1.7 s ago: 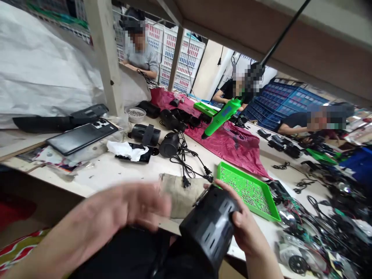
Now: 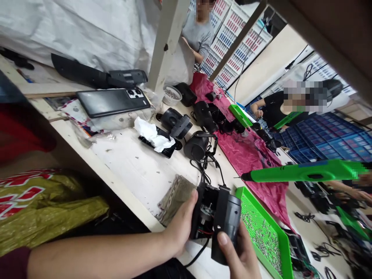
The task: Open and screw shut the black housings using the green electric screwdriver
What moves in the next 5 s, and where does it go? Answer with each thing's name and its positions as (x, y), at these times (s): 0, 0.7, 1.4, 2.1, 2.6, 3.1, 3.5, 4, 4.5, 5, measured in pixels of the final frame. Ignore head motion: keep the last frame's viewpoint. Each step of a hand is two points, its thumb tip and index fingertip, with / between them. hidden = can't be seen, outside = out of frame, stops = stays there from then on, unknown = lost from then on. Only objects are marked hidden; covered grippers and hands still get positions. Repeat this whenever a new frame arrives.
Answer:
black housing half with wiring and power cord: (203, 212) (197, 206) (193, 191) (194, 201) (199, 205) (199, 200) (198, 199) stops
black curved housing cover: (227, 226) (227, 219) (219, 197) stops
left hand: (196, 188)/(212, 194) (188, 184)/(207, 200) (183, 173)/(204, 189) (186, 179)/(197, 184) (200, 191)/(199, 183) (188, 230)/(203, 224) (187, 220)/(194, 216) (186, 219)/(196, 216) stops
right hand: (221, 228)/(227, 210) (229, 223)/(224, 210) (212, 202)/(233, 195) (153, 268)/(159, 247) (230, 260)/(232, 223) (212, 244)/(218, 219) (225, 239)/(223, 222) (210, 232)/(201, 229) (207, 225)/(203, 220) (209, 227)/(203, 228)

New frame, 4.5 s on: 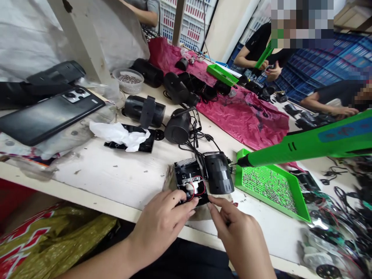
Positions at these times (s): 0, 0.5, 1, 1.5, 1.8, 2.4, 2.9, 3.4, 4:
left hand: (189, 209)/(198, 201) (189, 207)/(198, 199) (187, 205)/(199, 199) (184, 202)/(197, 200) (184, 201)/(197, 201) (166, 192)/(187, 193) (168, 193)/(187, 195) (170, 193)/(189, 195) (172, 187)/(181, 174)
right hand: (210, 204)/(207, 199) (213, 205)/(208, 207) (212, 198)/(207, 206) (210, 209)/(202, 208) (210, 210)/(200, 211) (201, 180)/(202, 182) (202, 175)/(202, 186) (203, 178)/(202, 185) (206, 176)/(201, 178)

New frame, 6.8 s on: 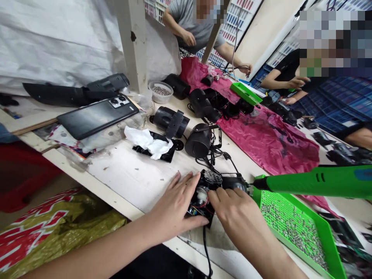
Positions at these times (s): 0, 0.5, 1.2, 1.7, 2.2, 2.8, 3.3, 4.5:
left hand: (207, 221)/(203, 172) (206, 219)/(205, 174) (205, 220)/(203, 175) (206, 220)/(202, 174) (208, 221)/(203, 173) (208, 222)/(203, 172) (205, 217)/(202, 173) (197, 199)/(199, 174)
right hand: (221, 201)/(213, 206) (218, 199)/(218, 209) (218, 201)/(219, 211) (217, 201)/(220, 212) (218, 201)/(222, 211) (215, 200)/(216, 210) (232, 209)/(229, 205) (222, 221)/(215, 219)

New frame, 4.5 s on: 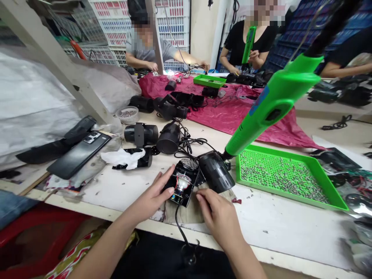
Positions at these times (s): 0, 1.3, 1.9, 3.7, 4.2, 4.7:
left hand: (174, 186)/(175, 166) (193, 200)/(191, 182) (191, 199)/(189, 182) (188, 196)/(188, 180) (189, 197)/(189, 181) (189, 198)/(189, 183)
right hand: (200, 196)/(196, 197) (211, 213)/(210, 195) (206, 221)/(201, 202) unknown

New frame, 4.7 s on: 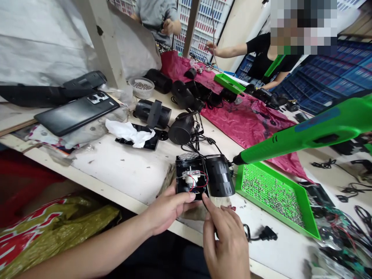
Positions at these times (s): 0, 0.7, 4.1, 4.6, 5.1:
black housing half with wiring and power cord: (192, 177) (191, 178) hidden hidden (184, 174)
left hand: (197, 195)/(196, 180) (176, 169)/(194, 173) unknown
right hand: (210, 216)/(203, 196) (226, 201)/(233, 183) unknown

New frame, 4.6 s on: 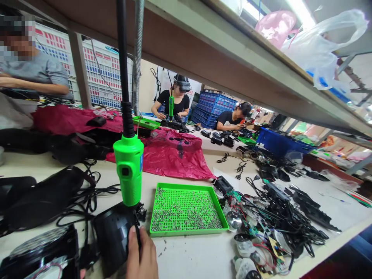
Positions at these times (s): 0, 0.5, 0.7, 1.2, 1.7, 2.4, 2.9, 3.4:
black curved housing cover: hidden (119, 236) (112, 246) (109, 252) (117, 249) (108, 247) (108, 243) (103, 245)

